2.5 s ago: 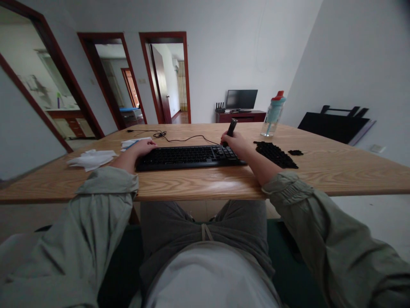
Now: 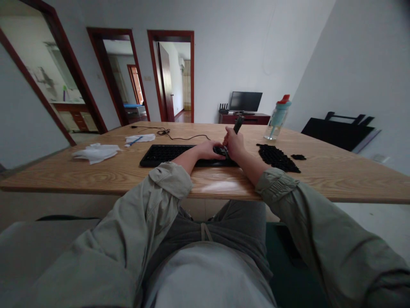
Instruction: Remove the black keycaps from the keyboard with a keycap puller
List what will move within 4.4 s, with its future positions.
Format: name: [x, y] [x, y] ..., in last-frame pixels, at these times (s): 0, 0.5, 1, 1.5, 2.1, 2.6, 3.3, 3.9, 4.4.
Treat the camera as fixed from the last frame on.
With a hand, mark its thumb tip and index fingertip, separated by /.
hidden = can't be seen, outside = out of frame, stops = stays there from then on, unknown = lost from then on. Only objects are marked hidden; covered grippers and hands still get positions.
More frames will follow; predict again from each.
left hand: [225, 158]/[225, 151] [220, 148]/[220, 147] [220, 153]/[220, 152] [219, 154]/[220, 151] [219, 154]/[220, 151] [222, 156]/[220, 153] [222, 155]/[220, 153] [224, 155]/[224, 150] [230, 151]/[229, 147]
right hand: [226, 126]/[228, 135] [234, 120]/[231, 134] [231, 123]/[229, 136] [227, 130]/[230, 138] [230, 133]/[236, 142] [226, 136]/[235, 144] [230, 133]/[235, 143] [226, 139]/[229, 141] [227, 134]/[230, 134]

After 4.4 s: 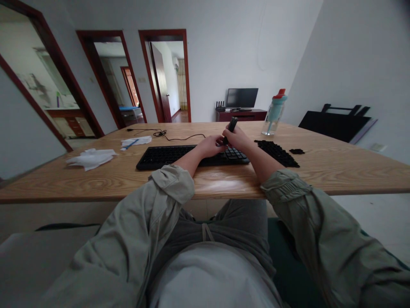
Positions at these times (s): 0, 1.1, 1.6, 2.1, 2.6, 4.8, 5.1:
black keycap puller: [230, 130] [230, 129] [228, 129] [226, 131] [226, 130] hidden [208, 119]
left hand: [227, 149]/[226, 145] [227, 149]/[225, 145] [225, 148]/[226, 143] [225, 147]/[226, 138] [228, 136]/[226, 139] unknown
right hand: [224, 133]/[226, 132] [226, 128]/[227, 129] [223, 128]/[224, 130] [220, 130]/[222, 132] [223, 130]/[223, 135] [218, 153]/[215, 150] [217, 152]/[216, 152]

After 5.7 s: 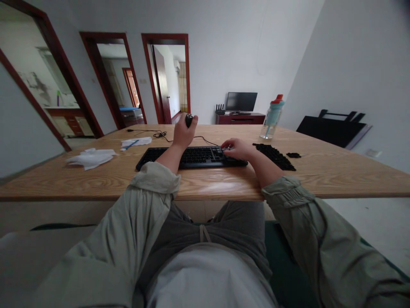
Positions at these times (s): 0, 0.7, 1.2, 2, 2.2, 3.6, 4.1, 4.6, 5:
black keycap puller: [188, 122] [188, 127] [189, 127] [189, 127] [190, 127] [190, 125] [211, 125] [233, 128] [233, 128]
black keycap: [224, 148] [221, 141] [308, 132] [309, 151] [308, 154] [303, 159] stops
left hand: [199, 115]/[191, 123] [197, 122]/[190, 129] [197, 123]/[193, 129] [197, 124]/[190, 130] [198, 124]/[190, 131] [198, 120]/[191, 128] [220, 121]/[217, 127] [187, 123]/[188, 128] [154, 126]/[156, 134]
right hand: [224, 152]/[221, 149] [222, 142]/[222, 141] [308, 133]/[310, 132] [308, 152]/[310, 153] [306, 154]/[310, 156] [313, 140]/[316, 137] [205, 144]/[206, 143] [225, 123]/[224, 135] [227, 123]/[225, 135]

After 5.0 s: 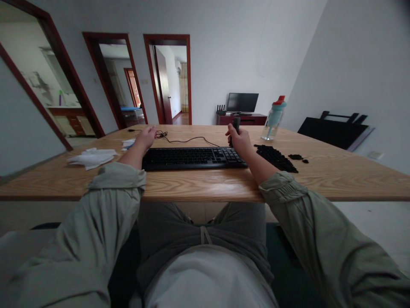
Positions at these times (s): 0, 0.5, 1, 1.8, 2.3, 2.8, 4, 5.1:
black keycap puller: [234, 129] [238, 127] [234, 129] [234, 134] [234, 134] [237, 137] [239, 135] [232, 132]
left hand: [155, 127]/[157, 134] [165, 137]/[165, 144] [165, 138]/[165, 145] [165, 138]/[165, 145] [165, 139]/[165, 145] [166, 138]/[165, 145] [168, 141]/[167, 146] [221, 154]/[221, 149]
right hand: [229, 124]/[227, 136] [233, 121]/[231, 133] [229, 125]/[228, 136] [226, 132]/[229, 140] [223, 142]/[229, 139] [224, 146]/[229, 142] [224, 144]/[228, 140] [221, 140]/[224, 145]

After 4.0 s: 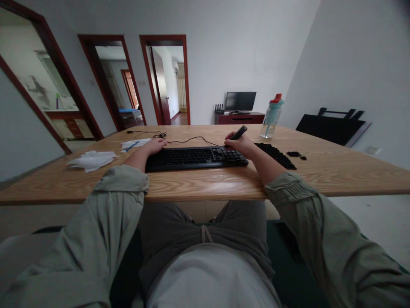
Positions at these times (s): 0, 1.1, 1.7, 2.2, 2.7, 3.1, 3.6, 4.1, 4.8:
black keycap puller: [238, 134] [230, 131] [227, 132] [221, 132] [221, 131] [224, 132] [219, 131] stops
left hand: [167, 142]/[166, 146] [220, 153]/[220, 148] [217, 152]/[216, 152] [218, 152]/[217, 152] [221, 140]/[217, 141] [228, 138]/[224, 141] [224, 138]/[221, 139] stops
right hand: [223, 143]/[227, 139] [220, 140]/[223, 144] [219, 149]/[218, 147] [217, 150]/[217, 146] [222, 150]/[218, 146] [225, 145]/[221, 145] [224, 150]/[220, 150] stops

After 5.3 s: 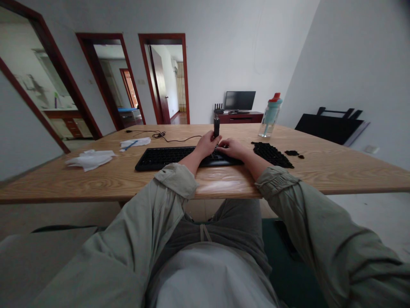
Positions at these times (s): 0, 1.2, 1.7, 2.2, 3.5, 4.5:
black keycap puller: [217, 128] [209, 121] [213, 121] [212, 121] [214, 121] [147, 113]
left hand: [221, 137]/[218, 139] [217, 126]/[214, 131] [220, 128]/[216, 133] [220, 129]/[216, 133] [221, 128]/[217, 132] [159, 118]/[154, 124]
right hand: [217, 149]/[218, 150] [292, 143]/[295, 145] unknown

